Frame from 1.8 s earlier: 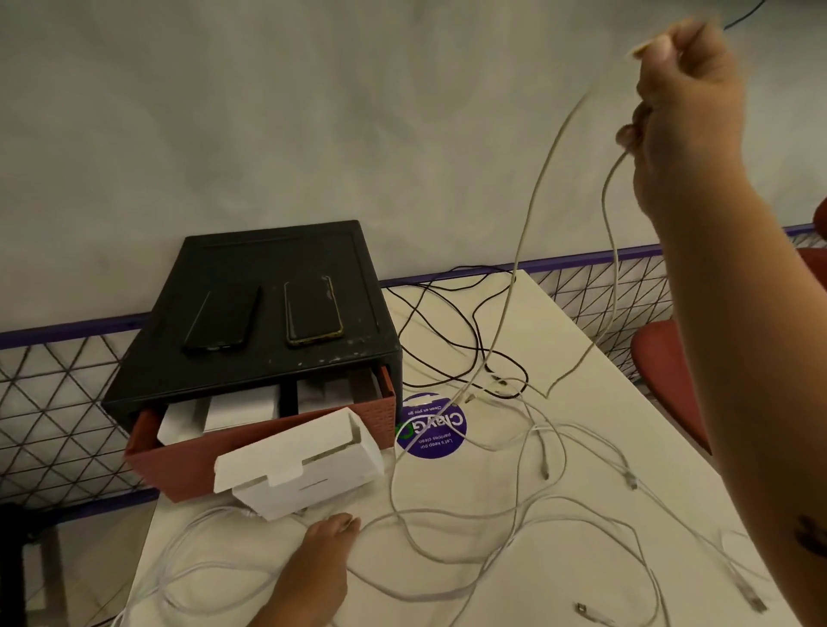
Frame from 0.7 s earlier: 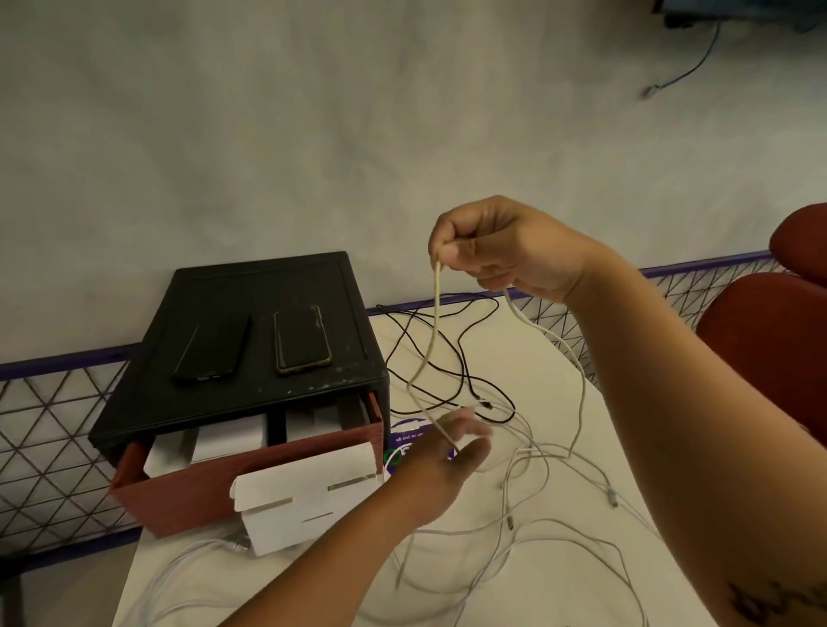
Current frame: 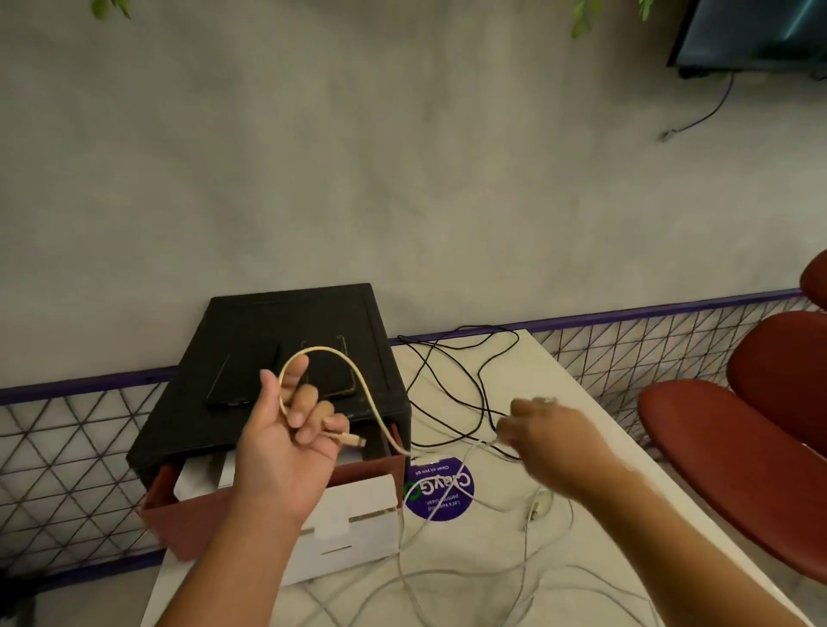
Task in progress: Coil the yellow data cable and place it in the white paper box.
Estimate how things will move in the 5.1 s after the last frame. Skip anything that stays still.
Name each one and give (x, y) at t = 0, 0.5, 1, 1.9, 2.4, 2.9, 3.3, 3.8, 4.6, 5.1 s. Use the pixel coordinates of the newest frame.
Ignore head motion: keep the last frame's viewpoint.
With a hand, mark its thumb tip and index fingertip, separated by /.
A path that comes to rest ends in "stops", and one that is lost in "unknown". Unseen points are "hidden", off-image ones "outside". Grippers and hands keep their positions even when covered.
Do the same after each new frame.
yellow data cable: (362, 381) (357, 465) (395, 526) (373, 461) (416, 465) (412, 465) (413, 449) (411, 552) (399, 461) (405, 459)
left hand: (273, 363)/(308, 359) (268, 355)/(295, 331) (398, 448)/(414, 473) (359, 404)/(373, 414) (424, 468)/(433, 505) (410, 466)/(413, 501) (381, 446)/(401, 480) (392, 442)/(419, 458) (373, 466)/(388, 489) (403, 468)/(407, 460)
right hand: (502, 438)/(494, 434) (351, 602)/(343, 602) (440, 536)/(443, 585) (402, 536)/(378, 525) (413, 515)/(414, 499) (415, 471)/(413, 456) (418, 455)/(389, 457) (419, 506)/(385, 428) (431, 442)/(418, 452) (419, 439)/(385, 455)

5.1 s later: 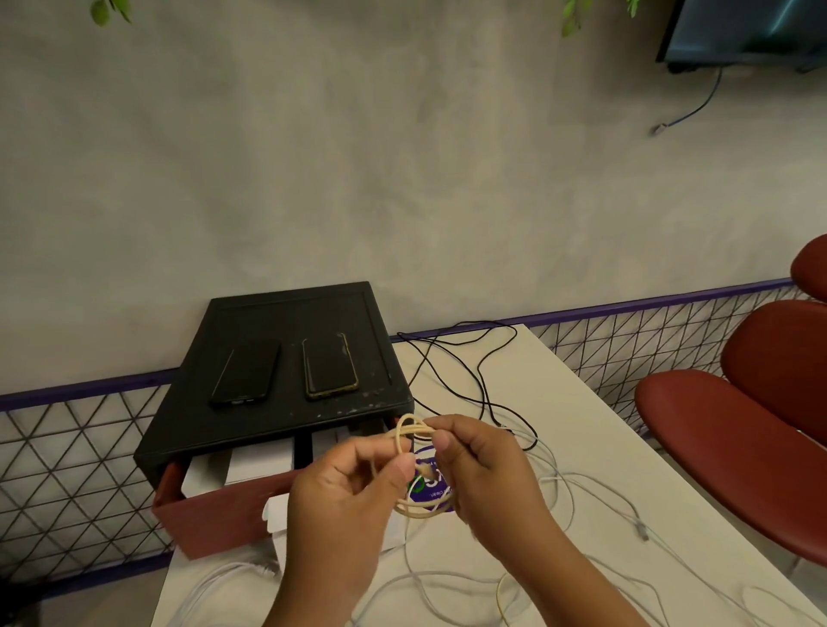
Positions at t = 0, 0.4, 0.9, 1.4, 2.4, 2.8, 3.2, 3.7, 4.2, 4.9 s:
yellow data cable: (413, 446) (431, 448) (414, 469) (337, 467) (356, 451) (344, 445) (355, 441) (372, 454) (368, 443) (360, 425)
left hand: (411, 456)/(416, 447) (432, 448)/(434, 447) (404, 425)/(446, 439) (321, 407)/(342, 389) (299, 440)/(370, 421) (309, 423)/(347, 396) (317, 429)/(363, 403) (340, 443)/(397, 450) (328, 417)/(396, 417) (329, 395)/(360, 363)
right hand: (426, 428)/(395, 442) (463, 394)/(439, 413) (433, 414)/(421, 436) (393, 536)/(360, 506) (452, 441)/(446, 453) (440, 497)/(422, 497) (474, 450)/(469, 463) (519, 426)/(507, 439) (501, 432)/(494, 447) (405, 527)/(384, 540)

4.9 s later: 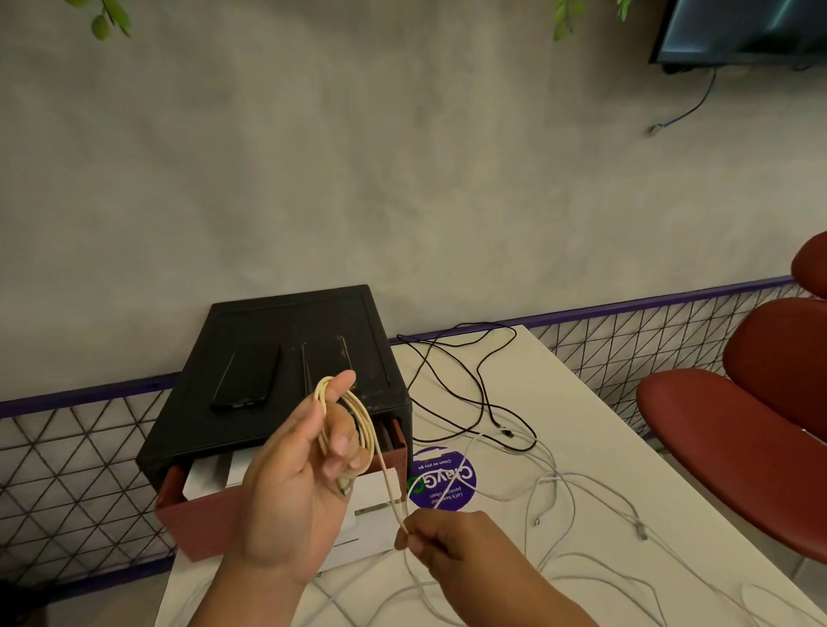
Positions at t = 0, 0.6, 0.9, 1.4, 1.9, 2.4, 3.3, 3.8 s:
yellow data cable: (354, 427) (391, 463) (404, 485) (416, 487) (418, 487) (405, 485) (382, 490) (405, 470)
left hand: (321, 397)/(353, 365) (398, 460)/(421, 455) (405, 504)/(428, 511) (385, 452)/(382, 500) (377, 437)/(383, 490) (372, 422)/(410, 466) (352, 421)/(354, 479) (364, 425)/(370, 485)
right hand: (400, 526)/(379, 539) (400, 530)/(408, 559) (437, 466)/(440, 489) (442, 464)/(444, 451) (447, 441)/(443, 457) (412, 483)/(404, 502) (462, 485)/(458, 474) (416, 499)/(400, 456)

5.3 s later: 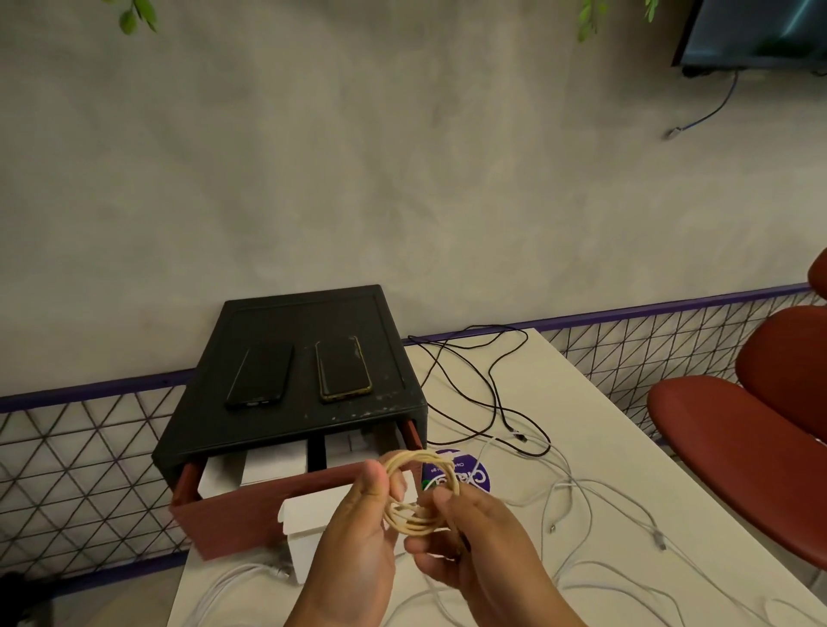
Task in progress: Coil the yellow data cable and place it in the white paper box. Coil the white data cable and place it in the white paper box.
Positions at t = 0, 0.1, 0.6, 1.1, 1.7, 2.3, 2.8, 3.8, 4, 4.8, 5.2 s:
yellow data cable: (419, 491) (416, 497) (419, 532) (435, 565) (434, 570) (436, 558) (405, 509) (426, 536) (425, 535) hidden hidden
white paper box: (317, 527) (317, 527) (317, 527) (346, 515) (366, 521) (375, 527) (397, 541) (417, 540) (408, 539) (367, 524) (360, 527)
left hand: (371, 455)/(408, 491) (367, 458)/(414, 477) (371, 509)/(405, 547) (307, 548)/(296, 523) (333, 565)/(307, 491) (349, 565)/(342, 495) (378, 577)/(376, 485) (389, 578)/(375, 483) (377, 574)/(366, 483) (331, 551)/(325, 514) (326, 581)/(308, 544)
right hand: (429, 491)/(411, 508) (424, 500)/(408, 515) (431, 530)/(423, 548) (451, 557)/(449, 580) (450, 557)/(448, 578) (451, 544)/(439, 543) (413, 492)/(403, 476) (436, 526)/(414, 519) (445, 527)/(410, 520) outside/(461, 610) outside

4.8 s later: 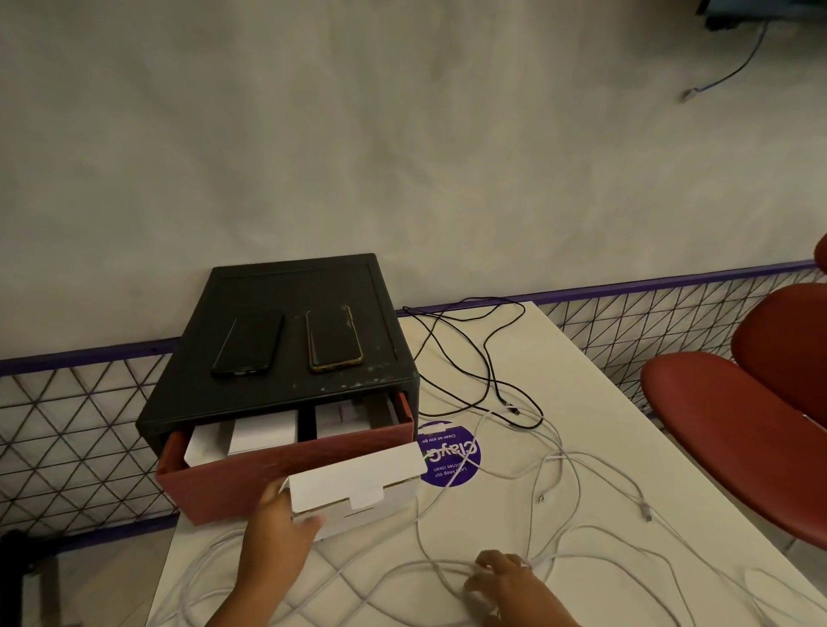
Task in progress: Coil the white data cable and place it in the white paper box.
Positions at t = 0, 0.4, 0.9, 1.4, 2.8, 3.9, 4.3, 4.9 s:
white paper box: (355, 494) (348, 497) (386, 525) stops
white data cable: (426, 562) (426, 562) (426, 562) (452, 553) (583, 86) (432, 331) (390, 357) (456, 433)
left hand: (320, 519)/(314, 483) (315, 547)/(297, 511) (401, 615)/(404, 565) (396, 600)/(379, 574) (524, 491)/(515, 450) (420, 316)/(423, 234) (387, 312)/(390, 242) (482, 379)/(495, 317)
right hand: (462, 601)/(448, 575) outside (473, 586)/(473, 578) (438, 577)/(437, 574) (781, 59)/(760, 56) (539, 413)/(559, 391) (499, 565)/(483, 534) (376, 499)/(368, 521)

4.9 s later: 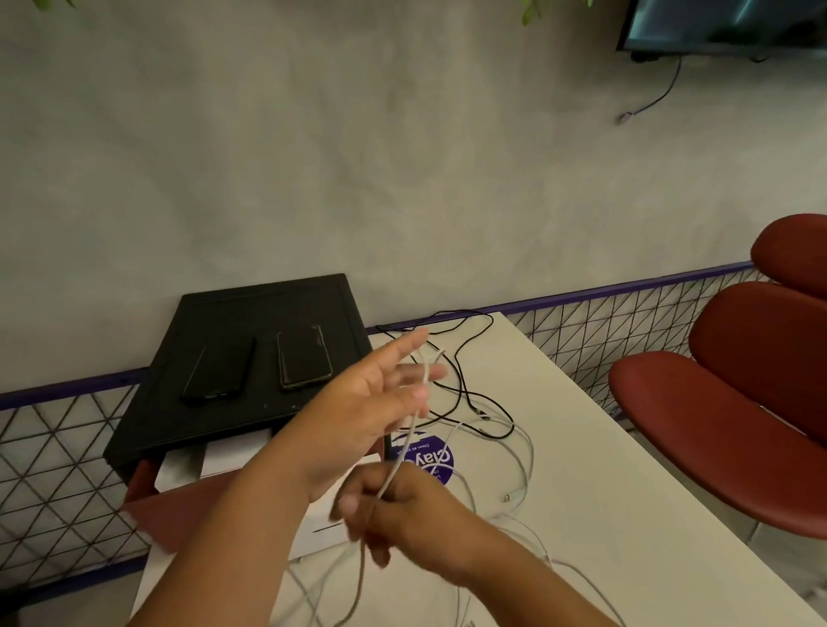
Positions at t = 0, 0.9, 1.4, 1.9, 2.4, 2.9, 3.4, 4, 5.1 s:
white data cable: (408, 433) (360, 396) (392, 378) (349, 437) (408, 425) (417, 430) (419, 437) (408, 429) (402, 433)
left hand: (427, 381)/(437, 325) (302, 426)/(314, 446) (331, 381)/(353, 393) (310, 366)/(346, 371) (380, 419)/(407, 450) (405, 433)/(417, 416) (391, 427)/(411, 430) (373, 405)/(403, 407) (367, 412)/(392, 409)
right hand: (337, 501)/(329, 521) (516, 410)/(562, 386) (408, 410)/(384, 402) (363, 519)/(377, 524) (403, 387)/(404, 422) (432, 374)/(430, 417) (434, 378)/(429, 423) (436, 391)/(421, 418) (409, 426)/(403, 432)

